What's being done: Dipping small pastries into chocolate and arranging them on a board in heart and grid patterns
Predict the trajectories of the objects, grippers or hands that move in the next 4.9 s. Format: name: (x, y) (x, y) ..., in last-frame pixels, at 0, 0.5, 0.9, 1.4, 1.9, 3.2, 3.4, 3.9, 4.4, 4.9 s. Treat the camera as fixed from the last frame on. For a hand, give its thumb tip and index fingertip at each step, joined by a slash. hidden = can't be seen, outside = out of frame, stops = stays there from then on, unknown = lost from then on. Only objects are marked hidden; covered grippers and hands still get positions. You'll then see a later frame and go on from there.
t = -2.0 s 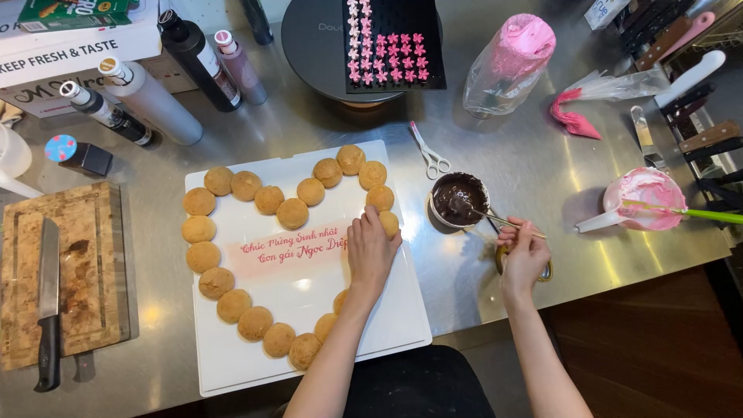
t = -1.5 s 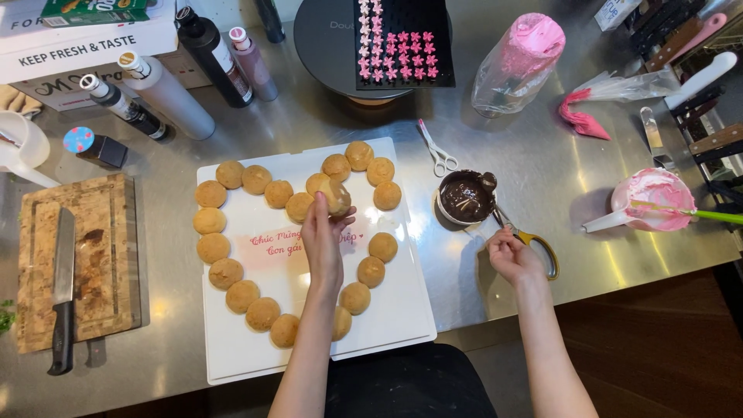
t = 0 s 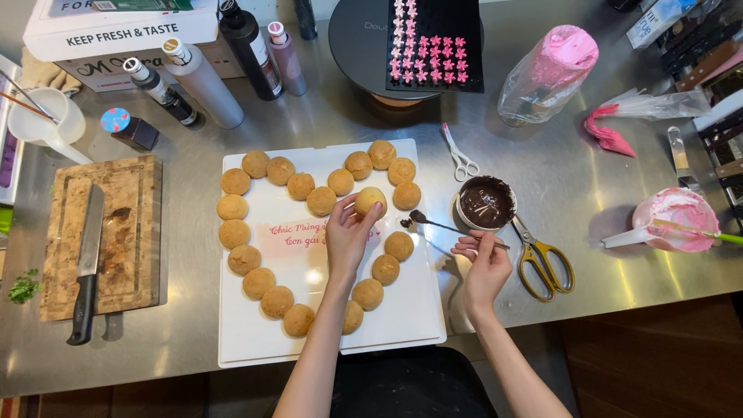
long metal spoon: (453, 229) (523, 225) (515, 226) (515, 226) (515, 226) (512, 218) (517, 190) (426, 200) (429, 197) (459, 187)
round golden pastry: (370, 202) (407, 215) stops
round golden pastry: (406, 195) (406, 195) (406, 195) (406, 195) (407, 194) (360, 165) (350, 172) (364, 174) (368, 174) (373, 174)
left hand: (384, 206)/(359, 195) (421, 226)/(398, 207) (418, 233)/(398, 210) (361, 210)/(355, 203) (408, 189)/(391, 182) (346, 153)/(360, 161) (332, 164)/(350, 168) (354, 166)/(361, 165) (367, 164)/(359, 163) (383, 168)/(360, 167)
right hand: (490, 235)/(471, 234) (554, 233)/(536, 227) (530, 255)/(526, 255) (401, 227)/(422, 209) (436, 230)/(439, 227) (526, 235)/(526, 229) (554, 192)/(535, 193) (432, 211)/(424, 207) (443, 205)/(433, 205) (494, 179)/(475, 184)

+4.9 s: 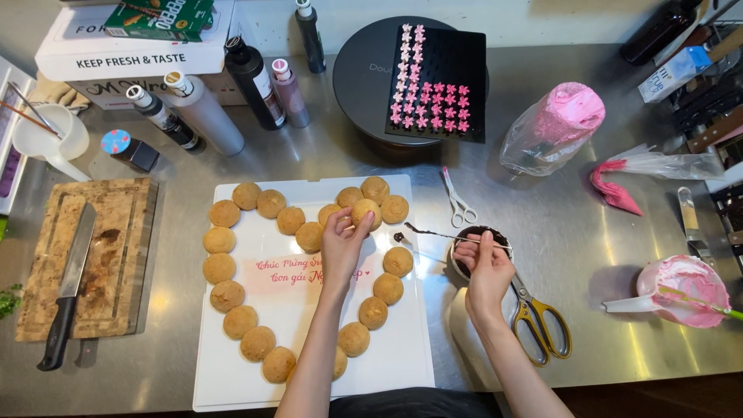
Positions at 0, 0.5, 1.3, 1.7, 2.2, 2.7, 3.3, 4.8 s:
long metal spoon: (453, 237) (543, 274) (494, 286) (505, 280) (456, 210) (409, 220) (417, 213) (495, 283)
round golden pastry: (366, 215) (397, 234) stops
round golden pastry: (394, 209) (394, 209) (394, 206) (394, 205) (337, 183) (347, 198) (358, 197) (393, 207)
left hand: (374, 214)/(352, 209) (410, 242)/(386, 228) (410, 205)/(378, 192) (403, 207)/(381, 193) (324, 173)/(334, 178) (329, 191)/(338, 189) (353, 190)/(350, 193) (363, 207)/(379, 175)
right hand: (489, 233)/(470, 236) (576, 281)/(553, 276) (509, 298)/(496, 293) (542, 301)/(529, 294) (487, 211)/(468, 215) (417, 228)/(409, 226) (427, 219)/(419, 218) (509, 296)/(496, 290)

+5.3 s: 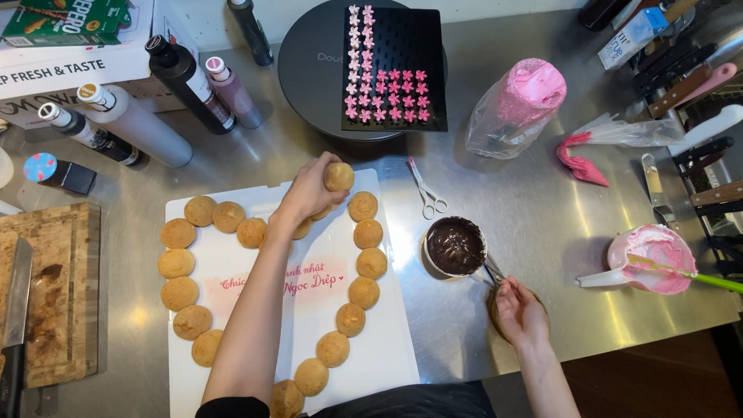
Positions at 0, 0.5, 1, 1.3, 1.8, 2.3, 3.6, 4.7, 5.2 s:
long metal spoon: (486, 265) (445, 193) (350, 199) (350, 196) (368, 186) (455, 198) (488, 265) (325, 214) (326, 212)
round golden pastry: (339, 176) (260, 160) (263, 165) (277, 158) (312, 162) (343, 188) stops
round golden pastry: (315, 205) (315, 205) (315, 205) (315, 205) (315, 205) hidden (298, 178) (235, 192) (245, 190)
left hand: (346, 195)/(340, 167) (229, 152)/(264, 156) (256, 159)/(258, 155) (278, 152)/(266, 144) (320, 158)/(303, 152) (352, 202)/(345, 176) (310, 177)/(294, 162) (216, 184)/(236, 183) (230, 181)/(245, 181)
right hand: (519, 286)/(510, 278) (489, 190)/(472, 195) (361, 208)/(355, 209) (361, 205)/(354, 205) (387, 189)/(377, 193) (502, 204)/(481, 203) (531, 284)/(516, 277) (336, 225)/(327, 222) (340, 224)/(331, 220)

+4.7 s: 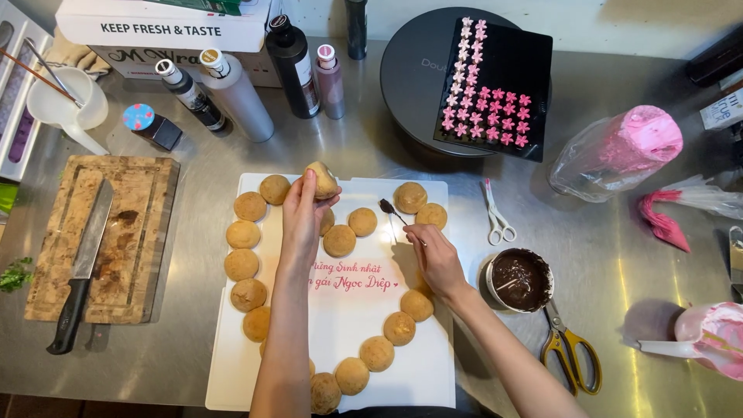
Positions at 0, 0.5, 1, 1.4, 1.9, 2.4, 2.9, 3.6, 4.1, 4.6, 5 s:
long metal spoon: (402, 221) (403, 218) (423, 210) (433, 209) (504, 233) (579, 271) (541, 316) (548, 301) (432, 239) (381, 244) (382, 243)
round golden pastry: (322, 181) (330, 181) (346, 175) (351, 174) (387, 207) stops
round golden pastry: (362, 222) (362, 222) (362, 222) (362, 222) (363, 221) (365, 221) (366, 220) (346, 200) (302, 213) (296, 217) (301, 213)
left hand: (308, 170)/(321, 172) (320, 170)/(328, 171) (354, 170)/(339, 160) (367, 175)/(338, 159) (395, 222)/(387, 192) (405, 223)/(377, 185) (392, 225)/(367, 189) (361, 206)/(342, 186) (288, 209)/(297, 203) (290, 215)/(289, 205) (299, 214)/(290, 200)
right hand: (410, 234)/(402, 229) (413, 233)/(405, 228) (447, 219)/(434, 220) (475, 215)/(453, 217) (547, 254)/(529, 249) (630, 301)/(610, 293) (545, 330)/(543, 316) (580, 329)/(573, 319) (476, 240)/(452, 242) (393, 262)/(385, 256) (394, 257)/(385, 251)

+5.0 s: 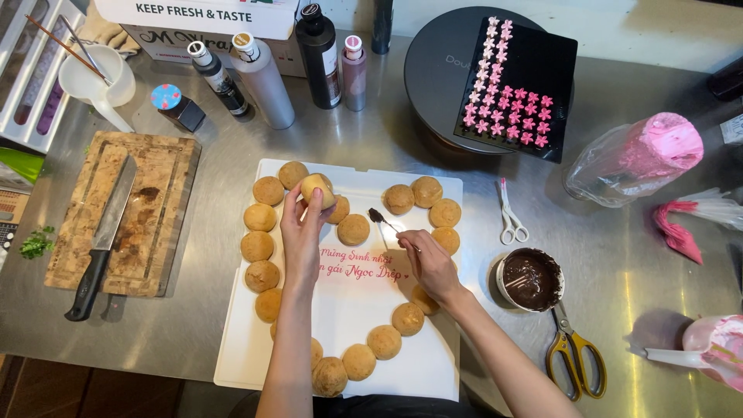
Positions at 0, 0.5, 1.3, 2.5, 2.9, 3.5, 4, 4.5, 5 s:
long metal spoon: (392, 228) (400, 226) (575, 268) (571, 311) stops
round golden pastry: (398, 199) (398, 199) (398, 199) (395, 200) (396, 203) (398, 203) (358, 203) stops
round golden pastry: (317, 192) (329, 190) (377, 213) (380, 212) (380, 214) (363, 210) stops
left hand: (315, 191)/(307, 179) (345, 195)/(318, 174) (384, 221)/(371, 200) (384, 227)/(378, 203) (385, 228)/(379, 202) (230, 322)/(208, 304) (241, 264)/(238, 245) (211, 249)/(221, 238) (209, 257)/(227, 251)
right hand: (403, 241)/(395, 236) (409, 240)/(403, 236) (629, 292)/(599, 283) (401, 214)/(392, 191) (402, 218)/(392, 197) (401, 204)/(394, 190) (447, 224)/(441, 216) (463, 320)/(463, 303) (453, 303)/(454, 287)

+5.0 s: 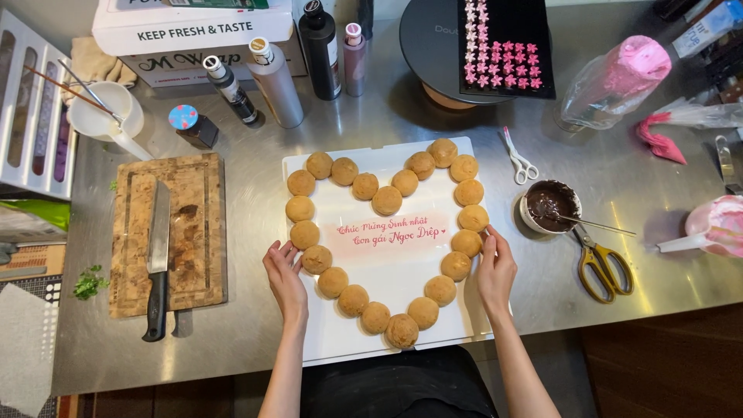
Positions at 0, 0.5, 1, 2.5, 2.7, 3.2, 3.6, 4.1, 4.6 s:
left hand: (270, 249)/(278, 244) (277, 266)/(282, 260) (300, 312)/(284, 297) (310, 285)/(302, 264) (302, 286)/(294, 262) (297, 296)/(296, 274) (386, 278)/(392, 257) (404, 260)/(398, 243) (592, 361)/(625, 352)
right hand: (494, 238)/(489, 227) (493, 255)/(487, 244) (503, 278)/(504, 266) (450, 267)/(452, 253) (447, 285)/(447, 274) (423, 308)/(430, 294) (448, 316)/(448, 301) (486, 334)/(478, 320) outside/(727, 386)

